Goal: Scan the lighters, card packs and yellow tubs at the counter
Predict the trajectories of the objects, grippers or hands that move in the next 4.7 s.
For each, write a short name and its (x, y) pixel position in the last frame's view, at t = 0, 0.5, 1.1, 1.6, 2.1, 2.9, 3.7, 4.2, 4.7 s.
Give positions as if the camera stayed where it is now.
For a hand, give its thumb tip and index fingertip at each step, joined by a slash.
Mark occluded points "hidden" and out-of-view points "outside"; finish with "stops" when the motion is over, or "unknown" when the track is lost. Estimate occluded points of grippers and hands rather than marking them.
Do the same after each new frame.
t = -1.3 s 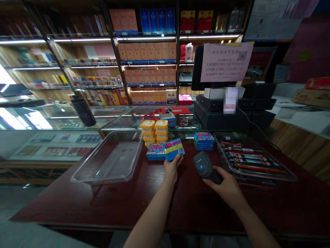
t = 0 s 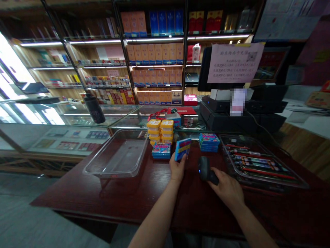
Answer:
black handheld barcode scanner: (206, 170) (204, 172) (205, 173) (205, 173) (204, 173) (204, 173) (210, 171) (213, 171) (206, 169)
blue and pink card pack: (183, 149) (165, 143) (162, 146) stops
blue and pink card pack: (209, 138) (209, 138) (209, 138) (209, 138) (212, 136) (195, 137) (179, 152) stops
left hand: (186, 155)/(184, 153) (162, 148)/(165, 145) (162, 153)/(163, 150) (178, 152)/(181, 146) (208, 144)/(209, 138) (191, 143)/(191, 141) (185, 157)/(180, 154) stops
right hand: (210, 178)/(211, 170) (210, 180)/(210, 171) (210, 181)/(210, 172) (210, 181)/(211, 171) (211, 180)/(209, 172) (211, 180)/(209, 171) (208, 181)/(209, 180) (208, 180)/(209, 181) (210, 178)/(211, 169)

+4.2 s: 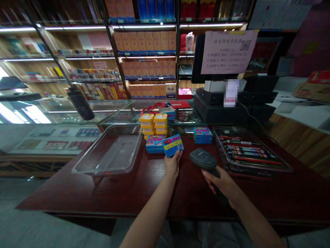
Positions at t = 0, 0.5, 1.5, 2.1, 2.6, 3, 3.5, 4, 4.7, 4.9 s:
black handheld barcode scanner: (206, 162) (199, 161) (198, 165) (199, 166) (199, 165) (200, 164) (200, 164) (201, 164) (207, 162) (208, 163)
blue and pink card pack: (173, 145) (173, 145) (157, 139) (156, 139) stops
blue and pink card pack: (203, 131) (203, 131) (203, 131) (203, 131) (203, 131) (203, 130) (197, 130) (179, 144) (175, 145) (176, 146)
left hand: (180, 151)/(174, 147) (179, 151)/(174, 148) (154, 148)/(156, 143) (157, 144)/(156, 140) (182, 143)/(183, 136) (200, 141)/(204, 133) (195, 138)/(197, 139) (185, 150)/(179, 147) (182, 151)/(176, 147) (182, 151)/(175, 145)
right hand: (201, 171)/(203, 172) (203, 169)/(205, 160) (204, 172)/(203, 164) (204, 172)/(204, 164) (203, 172)/(204, 164) (206, 170)/(205, 162) (206, 170)/(205, 162) (207, 172)/(206, 163) (203, 173)/(206, 172) (204, 172)/(206, 173)

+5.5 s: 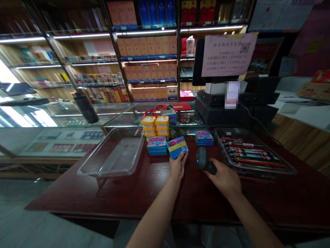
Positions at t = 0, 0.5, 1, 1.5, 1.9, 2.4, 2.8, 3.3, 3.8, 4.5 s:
blue and pink card pack: (177, 147) (166, 132) (159, 141) (158, 140) stops
blue and pink card pack: (204, 134) (204, 134) (204, 134) (204, 134) (204, 134) (204, 134) (202, 134) (190, 137) (178, 146) (177, 147)
left hand: (184, 153)/(179, 149) (164, 138)/(164, 134) (159, 150)/(162, 142) (160, 145)/(160, 140) (167, 142)/(168, 135) (200, 144)/(205, 136) (198, 143)/(200, 141) (189, 144)/(186, 143) (184, 151)/(179, 147) (182, 151)/(178, 147)
right hand: (206, 169)/(209, 162) (206, 173)/(206, 164) (207, 173)/(207, 165) (206, 173)/(206, 166) (207, 172)/(207, 165) (209, 171)/(209, 165) (209, 171)/(209, 164) (209, 171)/(209, 164) (207, 171)/(209, 162) (205, 174)/(207, 174)

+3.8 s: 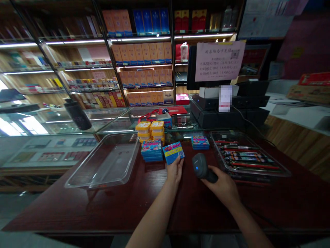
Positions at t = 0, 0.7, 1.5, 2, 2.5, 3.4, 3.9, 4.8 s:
blue and pink card pack: (173, 152) (173, 152) (174, 150) (153, 141) (152, 146) stops
left hand: (180, 157)/(175, 153) (178, 157)/(174, 152) (178, 152)/(173, 148) (151, 145)/(155, 139) (152, 153)/(152, 147) (187, 154)/(187, 148) (193, 150)/(198, 144) (186, 147)/(190, 143)
right hand: (203, 177)/(206, 168) (201, 181)/(203, 181) (204, 177)/(204, 170) (203, 177)/(203, 170) (203, 177)/(203, 171) (205, 176)/(205, 170) stops

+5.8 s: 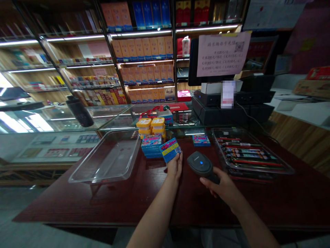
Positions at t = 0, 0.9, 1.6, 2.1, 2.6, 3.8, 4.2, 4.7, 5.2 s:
blue and pink card pack: (171, 150) (172, 150) (153, 136) (152, 140) stops
blue and pink card pack: (201, 138) (201, 138) (201, 138) (201, 138) (201, 138) (201, 138) (201, 138) (197, 140) (184, 139)
left hand: (179, 154)/(173, 149) (180, 154)/(175, 148) (146, 139)/(150, 134) (154, 147)/(151, 141) (152, 146)/(150, 139) (192, 147)/(194, 142) (196, 146)/(197, 145) (193, 145)/(195, 146) (185, 146)/(182, 143)
right hand: (200, 178)/(202, 173) (204, 173)/(205, 166) (204, 175)/(204, 169) (204, 175)/(205, 169) (204, 175)/(205, 168) (208, 172)/(208, 166) stops

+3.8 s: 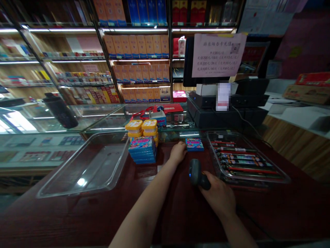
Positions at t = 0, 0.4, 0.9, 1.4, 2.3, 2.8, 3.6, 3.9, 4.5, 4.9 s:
blue and pink card pack: (194, 143) (194, 143) (191, 145) (177, 144) (169, 153) (169, 152) (145, 136) (142, 145) (142, 144) (140, 142)
left hand: (186, 152)/(188, 147) (190, 151)/(191, 149) (187, 151)/(189, 151) (177, 152)/(175, 149) (176, 160)/(174, 156) (176, 160)/(173, 156) (136, 142)/(140, 137) (140, 154)/(144, 146) (143, 150)/(143, 141) (178, 165)/(183, 159)
right hand: (202, 182)/(202, 175) (202, 181)/(202, 173) (202, 182)/(201, 173) (202, 183)/(202, 175) (198, 190)/(201, 186) (200, 185)/(202, 176) (200, 187)/(201, 179) (200, 187)/(200, 179) (200, 187)/(201, 178) (202, 186)/(203, 177)

